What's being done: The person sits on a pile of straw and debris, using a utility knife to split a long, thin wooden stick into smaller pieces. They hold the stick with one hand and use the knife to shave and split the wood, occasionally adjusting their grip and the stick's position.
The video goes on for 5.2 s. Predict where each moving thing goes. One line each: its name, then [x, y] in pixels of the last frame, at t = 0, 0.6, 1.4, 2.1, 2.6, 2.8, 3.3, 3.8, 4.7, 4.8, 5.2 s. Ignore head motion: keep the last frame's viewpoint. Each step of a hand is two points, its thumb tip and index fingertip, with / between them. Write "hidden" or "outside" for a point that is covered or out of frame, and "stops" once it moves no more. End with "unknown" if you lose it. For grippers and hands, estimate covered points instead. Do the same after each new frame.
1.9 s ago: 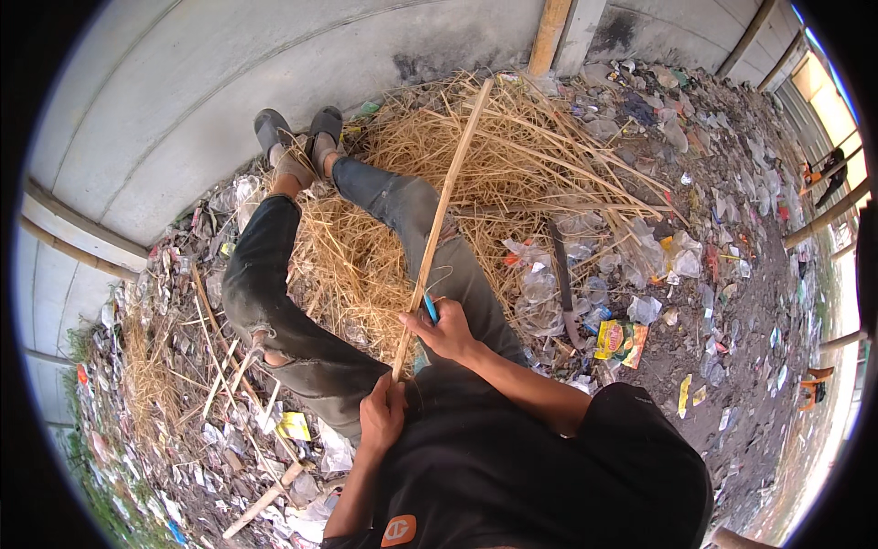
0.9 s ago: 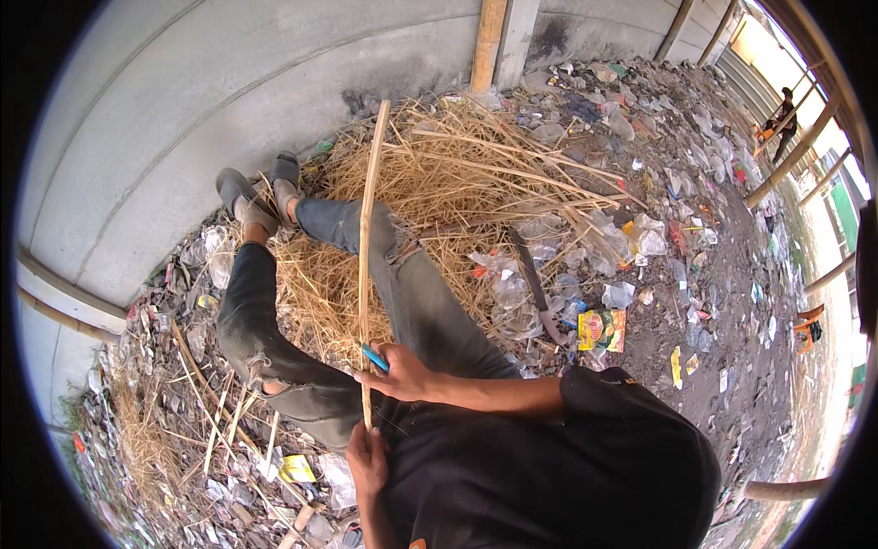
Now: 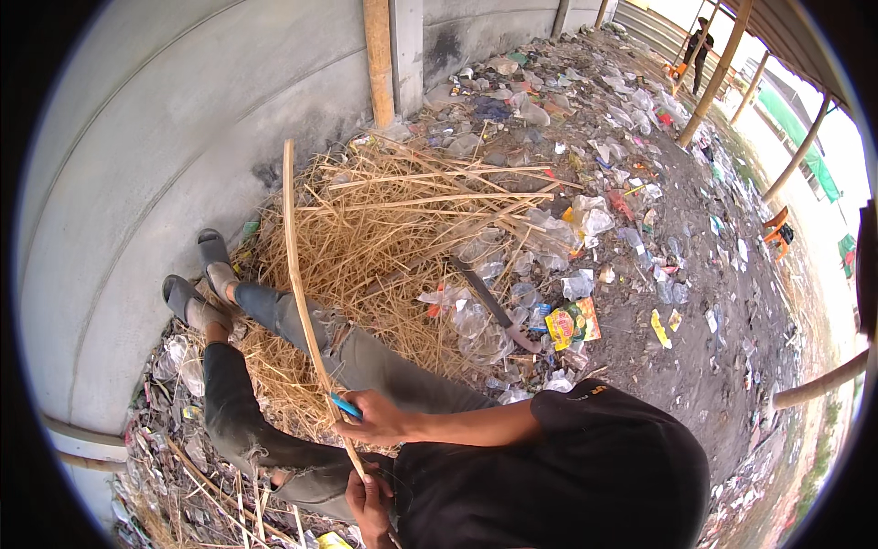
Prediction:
long thin wooden stick: [303, 313] [309, 326] [317, 354] [321, 373] [322, 392] [337, 418] [344, 420] [324, 362] [331, 317] [335, 300] [350, 238]
blue utility knife: [347, 406] [352, 416] [356, 422] [359, 461] [363, 475] [359, 459] [349, 434] [356, 439] [368, 245] [359, 259] [366, 246]
left hand: [366, 474]/[375, 467] [370, 472]/[377, 469] [346, 458]/[349, 465] [359, 482]/[358, 490] [371, 504]/[368, 510] [392, 539]/[390, 544] outside [359, 482]/[360, 487] [349, 469]/[348, 475] [343, 455]/[341, 462] [350, 404]/[345, 404]
right hand: [336, 426]/[347, 418] [339, 434]/[341, 428] [354, 434]/[366, 425] [356, 469]/[373, 453] [363, 484]/[379, 465] [360, 475]/[377, 457] [341, 446]/[363, 436] [351, 449]/[378, 435] [351, 253]/[371, 267] [341, 267]/[352, 280] [351, 260]/[348, 268]

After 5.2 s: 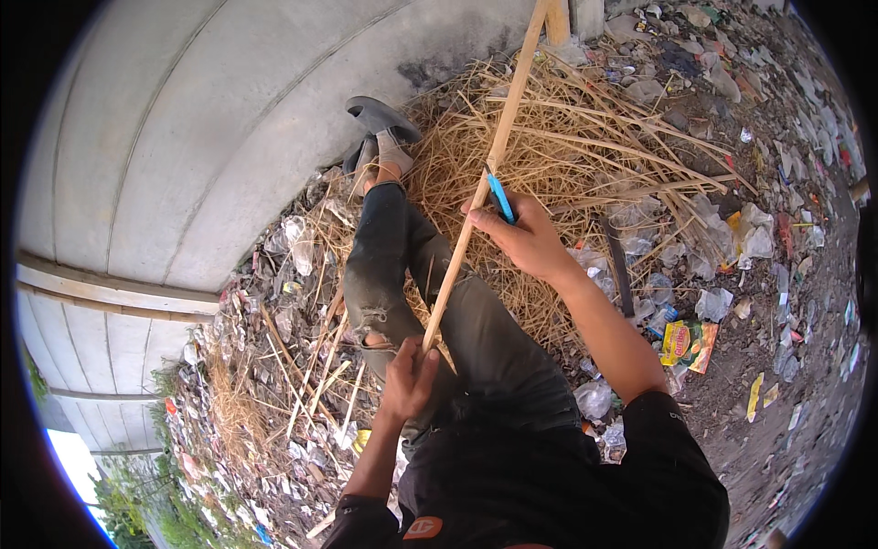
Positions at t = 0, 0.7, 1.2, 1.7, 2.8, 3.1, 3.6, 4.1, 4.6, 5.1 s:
long thin wooden stick: [487, 178] [384, 240] [394, 286] [403, 286] [409, 278] [414, 273] [428, 278] [447, 279] [421, 268] [417, 297]
blue utility knife: [501, 199] [406, 321] [417, 236] [426, 239] [426, 241] [459, 247] [449, 196] [575, 83] [494, 130] [530, 85]
left hand: [432, 351]/[429, 346] [390, 353]/[390, 340] [400, 384]/[402, 381] [407, 392]/[408, 380] [398, 393]/[411, 389] [398, 393]/[410, 387] [401, 397]/[407, 388] [400, 410]/[408, 403] [389, 400]/[399, 393] [386, 420]/[397, 416]
right hand: [476, 213]/[473, 217] [396, 336]/[429, 327] [401, 248]/[440, 243] [415, 254]/[446, 236] [417, 257]/[446, 239] [442, 262]/[447, 237] [424, 216]/[435, 225] [548, 77]/[547, 84] [453, 149]/[473, 129] [498, 85]/[507, 106]

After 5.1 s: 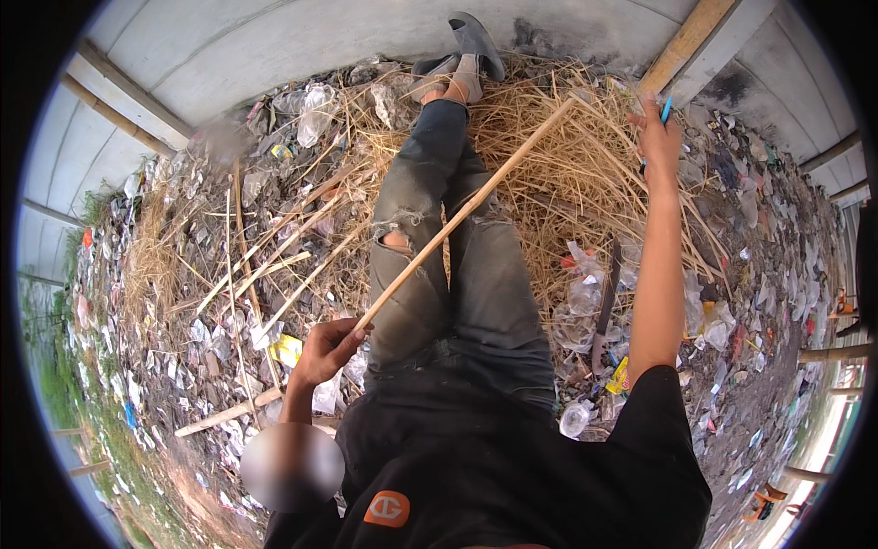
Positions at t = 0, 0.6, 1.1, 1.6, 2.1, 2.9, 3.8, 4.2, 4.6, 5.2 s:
long thin wooden stick: [464, 213] [471, 170] [469, 177] [483, 176] [478, 181] [461, 192] [456, 191] [468, 190] [469, 188] [493, 216]
blue utility knife: [665, 113] [441, 249] [449, 238] [539, 169] [495, 184] [490, 179] [493, 169] [513, 180] [533, 179] [590, 150]
left hand: [362, 330]/[370, 331] [418, 268]/[417, 275] [409, 284]/[411, 287] [409, 302]/[410, 305] [414, 298]/[417, 305] [387, 309]/[389, 315] [387, 299]/[395, 317] [394, 298]/[403, 317] [389, 302]/[396, 315] [386, 318]/[392, 325]
right hand: [647, 95]/[633, 112] [433, 255]/[466, 262] [441, 245]/[475, 244] [520, 163]/[534, 193] [483, 187]/[506, 207] [480, 185]/[508, 196] [485, 179]/[516, 179] [501, 188]/[528, 184] [518, 179]/[520, 161] [563, 149]/[560, 156]

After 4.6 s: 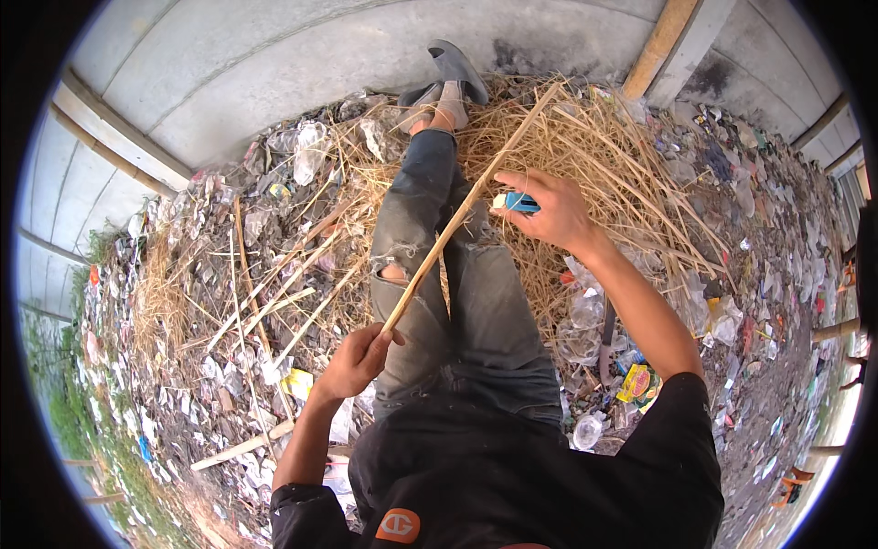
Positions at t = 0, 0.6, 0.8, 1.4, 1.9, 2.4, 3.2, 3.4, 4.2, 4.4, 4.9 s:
long thin wooden stick: [458, 218] [482, 244] [477, 245] [474, 249] [469, 188] [447, 227] [433, 270] [432, 268] [434, 271] [433, 272] [440, 264]
blue utility knife: [519, 203] [570, 169] [539, 197] [582, 155] [482, 218] [469, 237] [450, 272] [450, 267] [449, 286] [433, 284] [401, 349]
left hand: [390, 333]/[398, 345] [388, 348]/[396, 355] [386, 354]/[392, 357] [386, 358]/[393, 364] [413, 310]/[413, 305] [353, 354]/[348, 360] [367, 366]/[364, 360] [370, 359]/[369, 353] [380, 349]/[378, 339] [378, 354]/[378, 338] [368, 376]/[371, 355]
right hand: [505, 205]/[504, 187] [543, 171]/[542, 178] [511, 214]/[517, 196] [556, 145]/[557, 148] [444, 234]/[453, 225] [455, 238]/[461, 239] [446, 270]/[461, 282] [445, 267]/[458, 280] [433, 282]/[447, 303] [416, 292]/[439, 293] [391, 365]/[411, 355]

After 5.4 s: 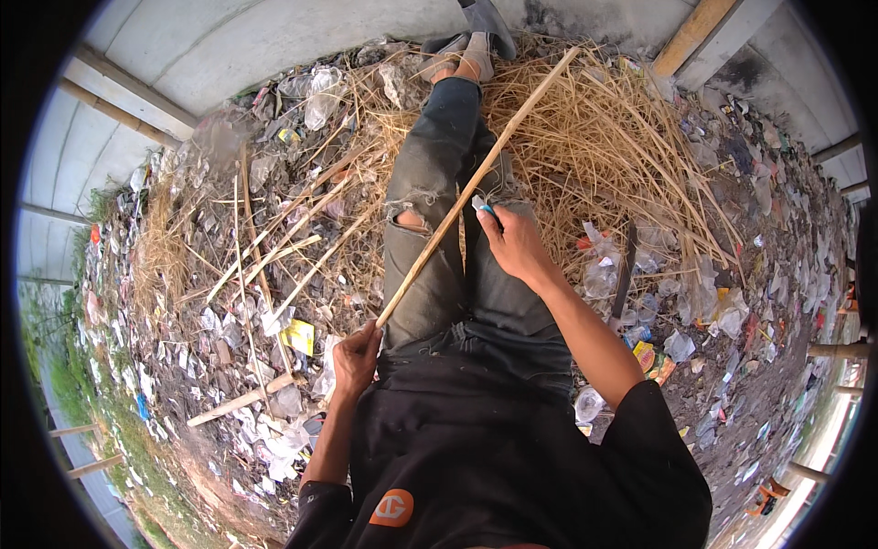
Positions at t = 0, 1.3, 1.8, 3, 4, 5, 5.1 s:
long thin wooden stick: [461, 202] [462, 199] [458, 195] [519, 118] [537, 171] [637, 64] [627, 54]
blue utility knife: [486, 210] [457, 212] [448, 215] [585, 217] hidden [572, 261] [572, 261]
left hand: [379, 331]/[373, 323] [387, 312]/[379, 305] [390, 310]/[383, 302] [399, 267]/[414, 282] [388, 254]/[389, 186] unknown
right hand: [483, 213]/[493, 224] [457, 216]/[462, 233] [445, 221]/[460, 242] [565, 211]/[578, 196] [573, 147]/[566, 146] [591, 332]/[613, 324] [594, 333]/[616, 324]

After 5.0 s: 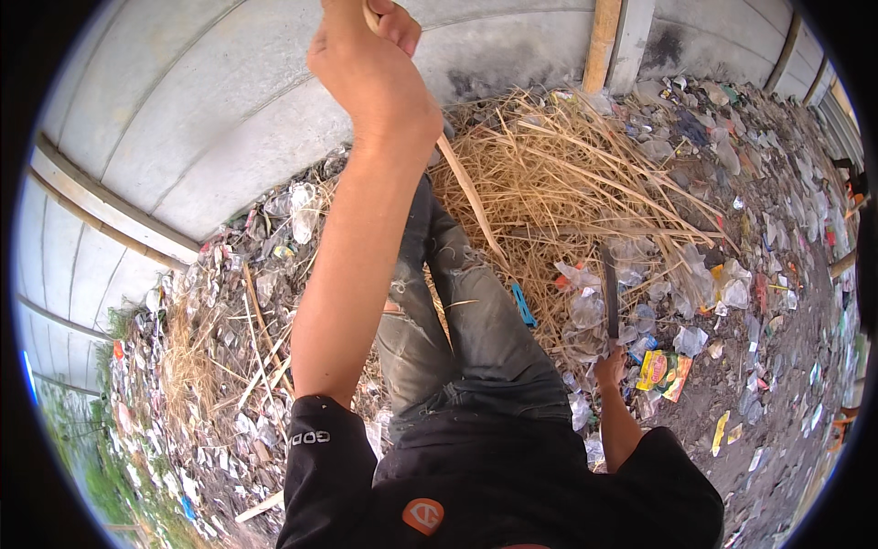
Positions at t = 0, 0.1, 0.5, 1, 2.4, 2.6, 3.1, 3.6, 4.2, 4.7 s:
long thin wooden stick: [447, 151] [450, 140] [445, 132] [466, 131] [481, 121] [472, 116] [466, 123] [468, 112] [461, 112] [451, 106]
machete: [612, 305] [612, 305] [616, 302] [607, 242] [829, 222] [576, 186] [532, 215] [762, 156] [587, 168] [547, 235]
left hand: outside/[357, 11] outside outside outside outside [333, 5]/outside [330, 13]/outside outside outside outside
right hand: [600, 360]/[619, 344] [603, 359]/[622, 344] [609, 357]/[623, 344] [616, 282]/[609, 308] [771, 291]/[711, 310] [640, 264]/[627, 308] [586, 296]/[585, 338] [754, 252]/[684, 279] [650, 251]/[621, 307] [581, 266]/[576, 306]

